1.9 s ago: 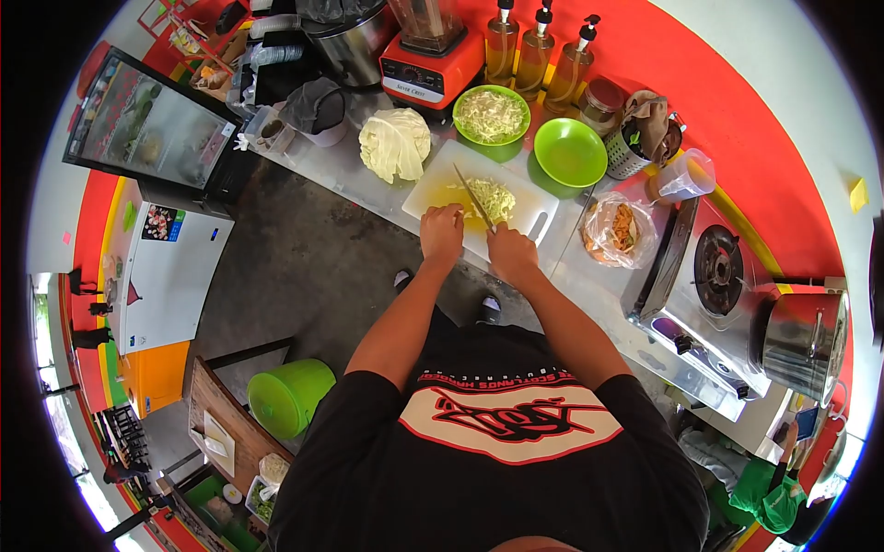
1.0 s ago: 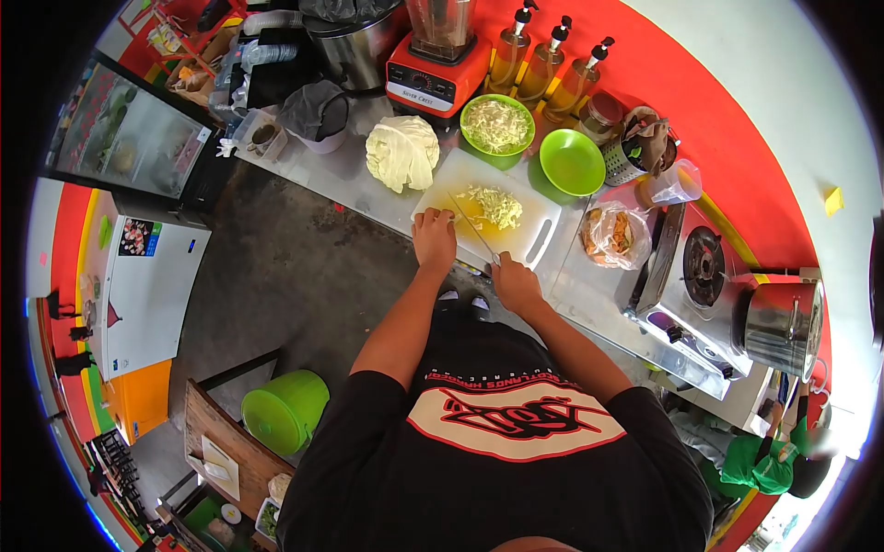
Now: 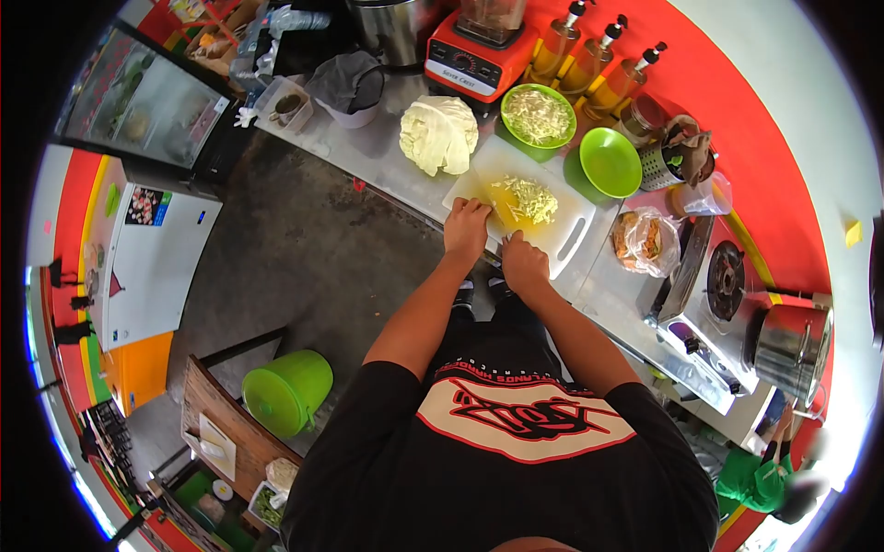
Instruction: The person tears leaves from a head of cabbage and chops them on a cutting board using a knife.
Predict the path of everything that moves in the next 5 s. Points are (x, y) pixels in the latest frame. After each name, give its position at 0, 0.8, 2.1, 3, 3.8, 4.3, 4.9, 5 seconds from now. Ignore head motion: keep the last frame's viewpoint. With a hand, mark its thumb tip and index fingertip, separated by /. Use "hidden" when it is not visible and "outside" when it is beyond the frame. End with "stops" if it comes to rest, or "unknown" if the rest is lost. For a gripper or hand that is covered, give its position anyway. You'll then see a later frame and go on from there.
kitchen knife: (497, 218) (490, 204) (487, 208) (485, 213) (483, 209) stops
left hand: (484, 214)/(489, 211) (483, 218)/(487, 213) (481, 220)/(481, 218) (478, 220)/(480, 216) (476, 223)/(477, 222) stops

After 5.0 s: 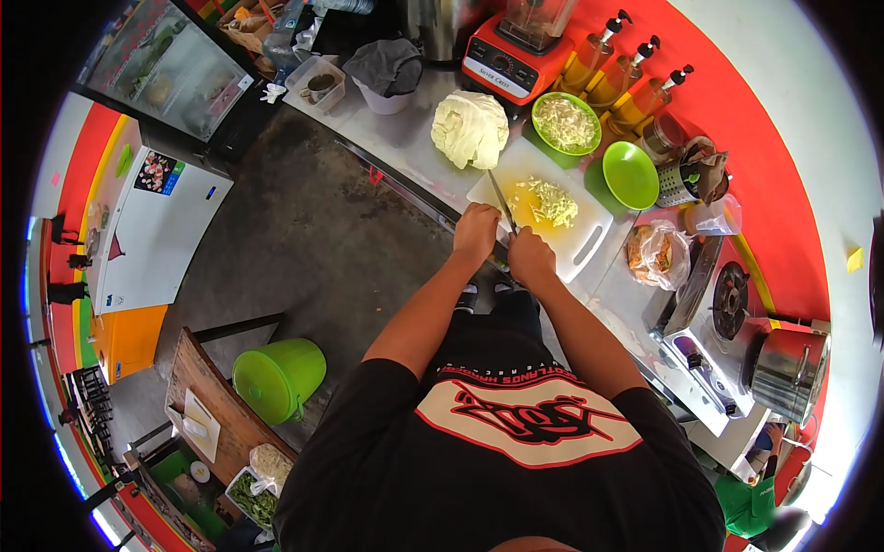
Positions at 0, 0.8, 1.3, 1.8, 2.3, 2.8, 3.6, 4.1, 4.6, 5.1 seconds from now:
kitchen knife: (503, 203) (535, 216) (528, 223) (524, 218) (519, 217) (517, 215) (516, 215) (519, 209) (522, 225) (512, 210)
left hand: (494, 219)/(498, 218) (507, 219)/(508, 218) (515, 223)/(515, 220) (514, 223)/(515, 220) (511, 221)/(511, 218) (506, 221)/(508, 220) (504, 219)/(504, 217) (503, 221)/(503, 219) (506, 225)/(505, 225) (510, 226)/(508, 224)
right hand: (510, 236)/(524, 241) (549, 251)/(561, 253) (543, 252)/(556, 253) (539, 250)/(550, 254) (528, 243)/(539, 247) (529, 245)/(541, 247) (529, 249)/(541, 252) (536, 240)/(545, 244) (537, 258)/(547, 262) (527, 238)/(538, 242)

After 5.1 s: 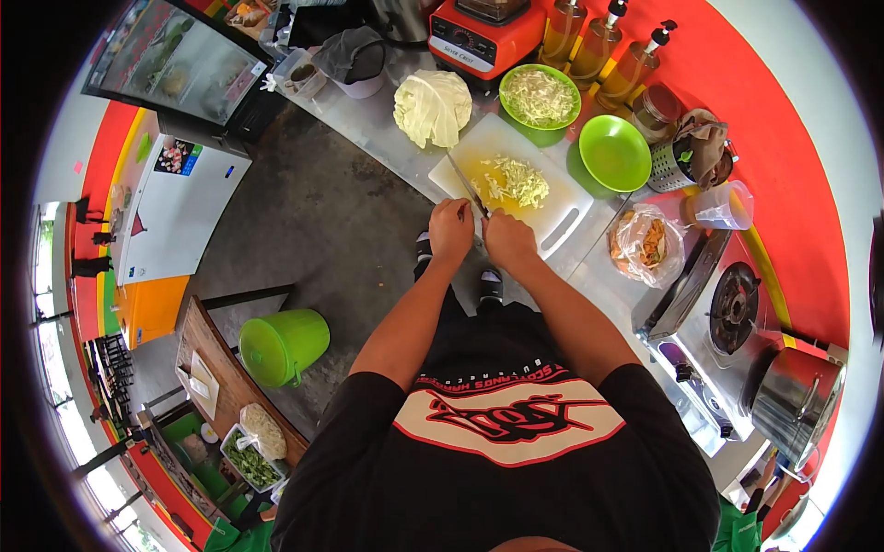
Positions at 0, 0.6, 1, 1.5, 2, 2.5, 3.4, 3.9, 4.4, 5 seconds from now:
kitchen knife: (470, 189) (483, 210) (484, 209) (517, 199) (499, 150) (466, 91) (453, 143) (454, 134) (494, 100) (485, 94)
large cabbage leaf: hidden hidden hidden hidden hidden hidden (459, 184) (453, 197) (427, 163) (435, 100)
torn piece of cabbage leaf: hidden hidden hidden hidden hidden hidden hidden hidden (501, 161) (484, 146)
left hand: (468, 206)/(467, 204) (462, 208)/(459, 204) (456, 205)/(456, 198) (437, 161)/(437, 149) (430, 89)/(418, 60) (422, 109)/(426, 80) (463, 185)/(461, 173) (459, 175)/(451, 170) (434, 148)/(426, 142) (424, 66)/(412, 67)
right hand: (484, 219)/(500, 223) (505, 244)/(520, 243) (508, 241)/(521, 240) (534, 234)/(546, 234) (508, 180)/(520, 187) (459, 129)/(474, 128) (471, 186)/(485, 188) (468, 178)/(476, 182) (500, 143)/(515, 155) (481, 133)/(496, 147)

